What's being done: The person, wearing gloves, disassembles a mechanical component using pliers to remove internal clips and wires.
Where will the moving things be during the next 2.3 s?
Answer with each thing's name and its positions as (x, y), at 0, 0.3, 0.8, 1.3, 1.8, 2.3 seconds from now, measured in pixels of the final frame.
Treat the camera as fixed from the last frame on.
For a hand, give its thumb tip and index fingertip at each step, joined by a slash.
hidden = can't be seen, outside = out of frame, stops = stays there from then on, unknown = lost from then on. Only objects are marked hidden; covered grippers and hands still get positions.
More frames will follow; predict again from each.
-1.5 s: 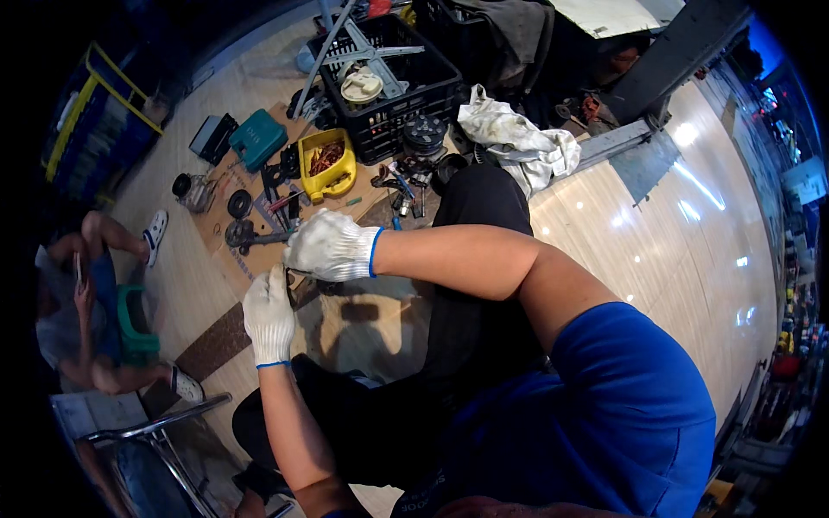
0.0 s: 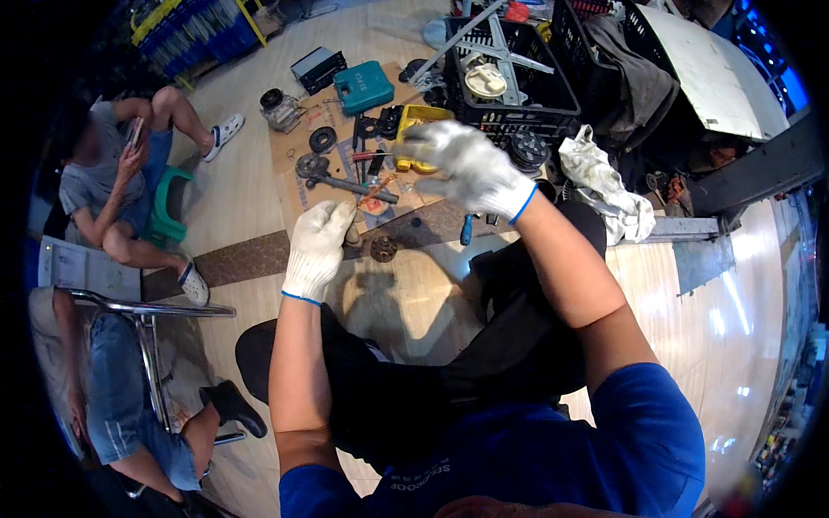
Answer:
copper wire strand: (374, 193) (367, 205) (385, 226) (386, 211) stops
left hand: (348, 201)/(355, 215) (366, 211)/(357, 220) (377, 235)/(372, 226) (372, 218)/(365, 211) (375, 213)/(382, 219) (373, 214)/(371, 202)
right hand: (421, 178)/(404, 143) (391, 222)/(385, 201) (398, 225)/(398, 217) (398, 204)/(396, 198) (394, 209)/(394, 198) (392, 192)/(396, 196)

